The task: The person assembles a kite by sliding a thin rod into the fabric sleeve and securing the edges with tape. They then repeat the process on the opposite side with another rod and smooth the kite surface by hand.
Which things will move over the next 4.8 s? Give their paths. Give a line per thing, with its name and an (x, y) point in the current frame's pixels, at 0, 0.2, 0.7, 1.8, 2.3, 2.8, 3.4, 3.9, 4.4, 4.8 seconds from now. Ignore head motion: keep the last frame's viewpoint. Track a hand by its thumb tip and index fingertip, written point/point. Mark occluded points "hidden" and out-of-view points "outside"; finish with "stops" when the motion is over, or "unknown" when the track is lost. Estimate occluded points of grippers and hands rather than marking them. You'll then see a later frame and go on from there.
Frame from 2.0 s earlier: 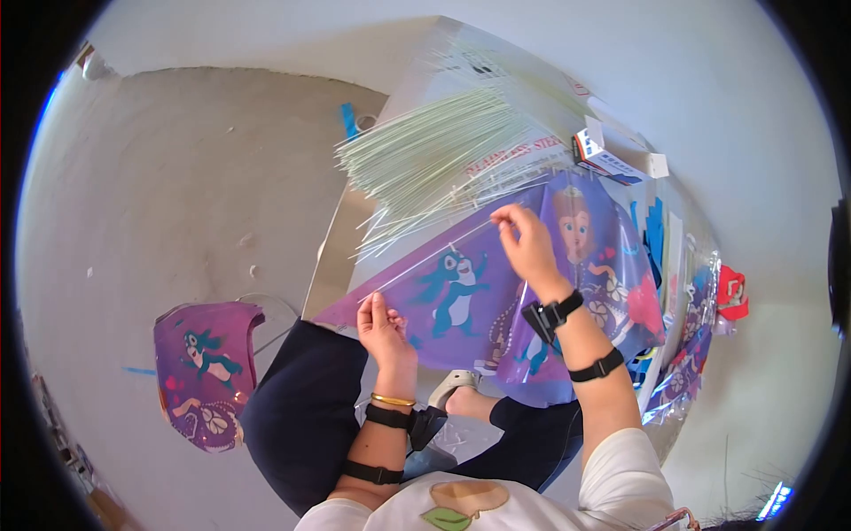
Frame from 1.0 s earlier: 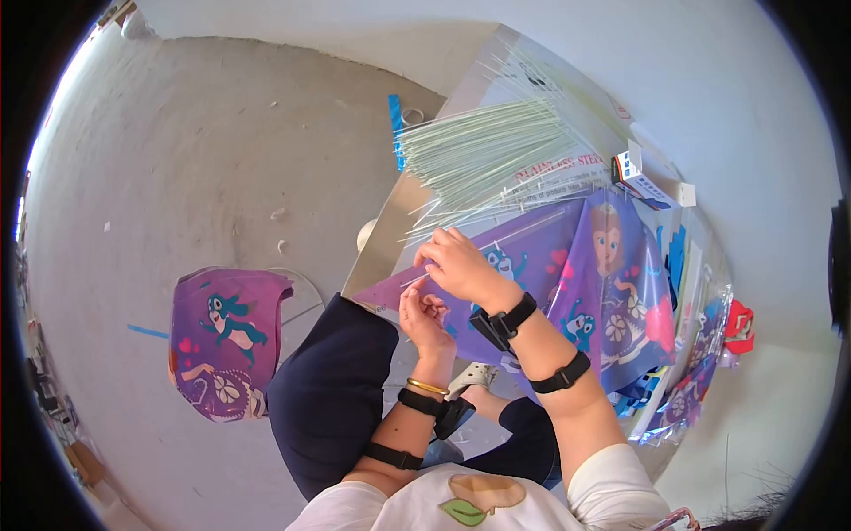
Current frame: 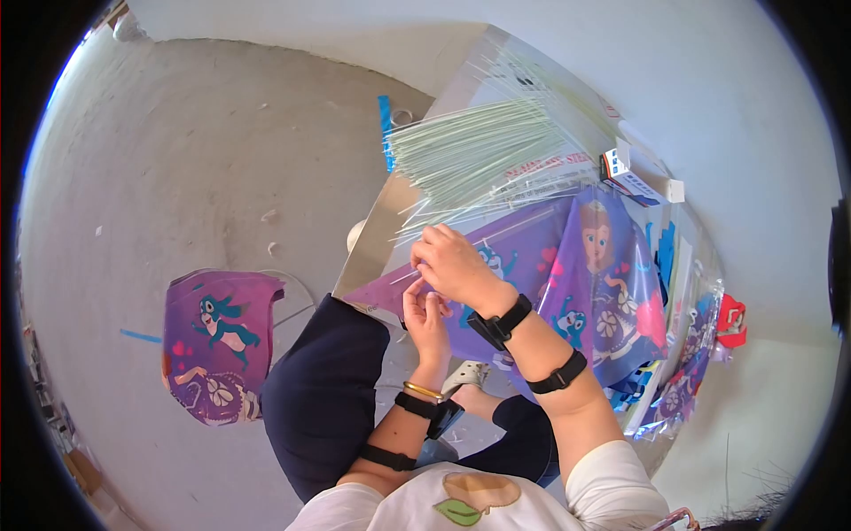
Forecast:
left hand: (430, 291)/(428, 281) (451, 305)/(440, 291) (461, 314)/(444, 283) (458, 314)/(441, 279) (455, 313)/(438, 279) (454, 312)/(436, 278) (455, 309)/(433, 276) stops

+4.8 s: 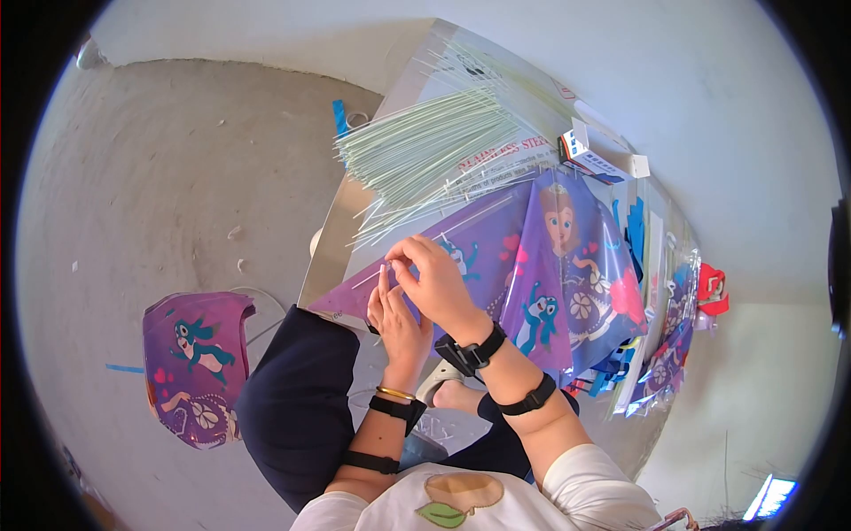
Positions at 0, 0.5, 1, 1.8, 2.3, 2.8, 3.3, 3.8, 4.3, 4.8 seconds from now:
right hand: (400, 262)/(397, 257) (392, 265)/(389, 261) (392, 267)/(389, 261) (392, 270)/(389, 264) (393, 268)/(383, 267) (385, 276)/(373, 273) (450, 277)/(433, 260) (449, 267)/(428, 246) (481, 250)/(462, 229) (498, 239)/(485, 217)

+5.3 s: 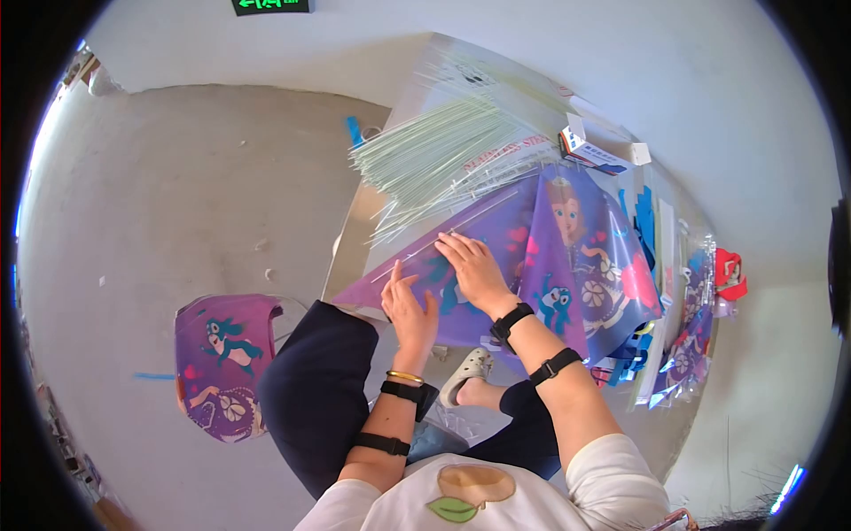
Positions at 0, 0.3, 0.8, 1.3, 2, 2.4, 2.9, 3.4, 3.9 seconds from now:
left hand: (426, 295)/(416, 279) (418, 300)/(407, 286) (405, 306)/(392, 273) (409, 305)/(386, 275) (453, 274)/(446, 237) (469, 262)/(465, 227) (484, 253)/(486, 217) (531, 232)/(525, 202) (512, 245)/(504, 209)
right hand: (459, 264)/(441, 243) (460, 264)/(442, 245) (458, 265)/(443, 246) (480, 265)/(467, 248) (485, 285)/(490, 263) stops

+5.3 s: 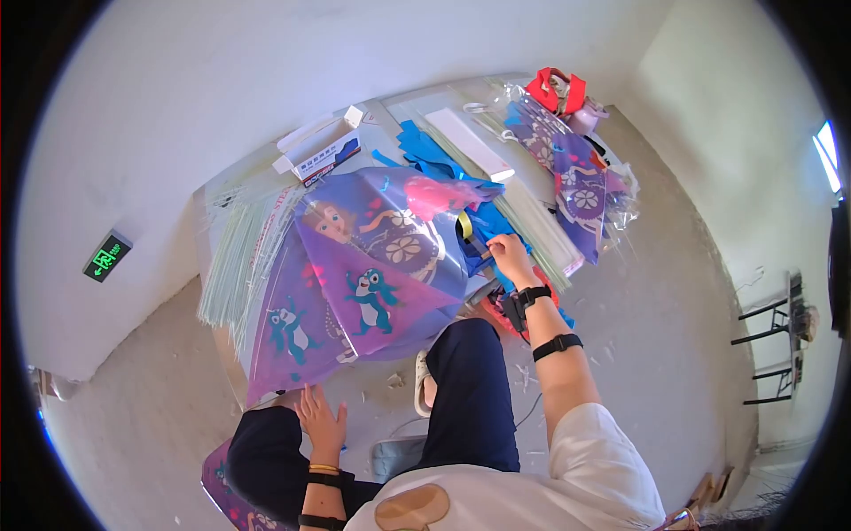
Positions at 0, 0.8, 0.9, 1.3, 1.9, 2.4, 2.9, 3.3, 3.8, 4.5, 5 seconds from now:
piece of clear tape: (487, 250) (491, 263) (502, 269) (488, 276) (484, 273) (351, 319) (243, 374) (245, 375) (242, 378) (240, 376) (234, 381)
left hand: (343, 406)/(318, 388) (355, 413)/(329, 394) (354, 413)/(327, 395) (354, 419)/(328, 400) (346, 421)/(321, 403) (303, 396)/(275, 381) (288, 395)/(261, 383) (286, 393)/(259, 382) (280, 389)/(261, 389) stops
right hand: (493, 246)/(491, 244) (494, 262)/(496, 269) (506, 261)/(501, 271) (493, 263)/(487, 268) (489, 266)/(488, 267) (365, 316)/(365, 316) (252, 372)/(255, 371) (253, 372)/(255, 371) (254, 371)/(256, 368) (249, 360)/(250, 354) (254, 379)/(242, 378)

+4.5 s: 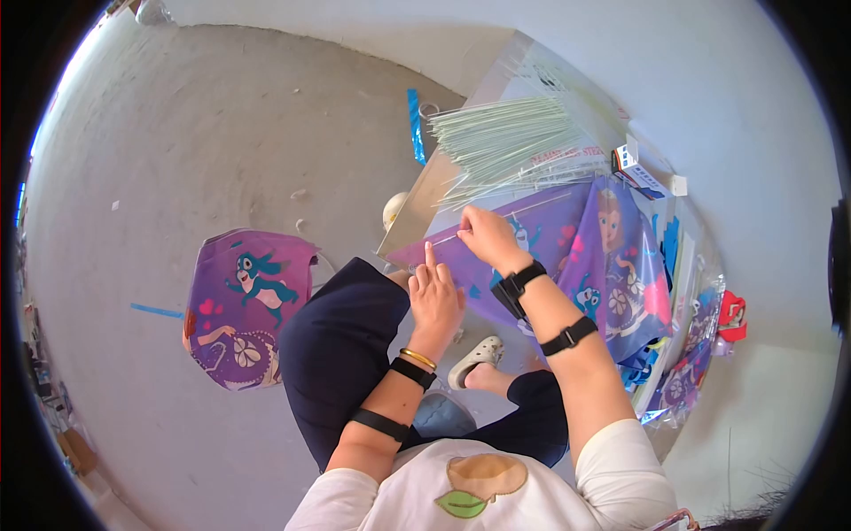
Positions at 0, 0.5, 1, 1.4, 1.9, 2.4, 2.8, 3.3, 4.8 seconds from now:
piece of clear tape: hidden hidden hidden hidden (648, 369) (645, 370) (634, 382) (639, 375) (644, 372)
left hand: (457, 294)/(442, 272) (456, 299)/(444, 277) (461, 307)/(447, 283) (480, 329)/(479, 300) (499, 363)/(508, 339) (512, 376)/(523, 349) (507, 379)/(518, 350) (502, 378)/(512, 350) (499, 381)/(507, 353)
right hand: (462, 234)/(466, 229) (455, 261)/(442, 243) (503, 250)/(496, 235) (641, 387)/(642, 384) (651, 373)/(654, 369) (647, 373)/(641, 375) (642, 385)/(633, 381) (644, 379)/(640, 377) (648, 374)/(652, 373)

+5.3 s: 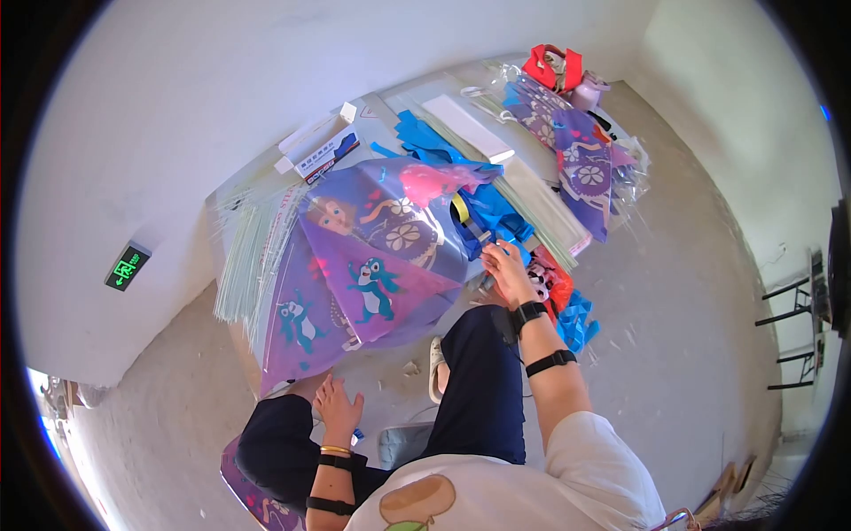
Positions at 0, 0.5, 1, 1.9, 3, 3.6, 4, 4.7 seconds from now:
piece of clear tape: (483, 248) (484, 243) (489, 252) (270, 317) (270, 317) (276, 293) stops
right hand: (490, 246)/(496, 241) (489, 242)/(501, 234) (493, 252)/(510, 237) (278, 309)/(272, 316) (275, 311)/(271, 319) (281, 281)/(280, 280) (277, 284)/(278, 285) (309, 285)/(306, 281)

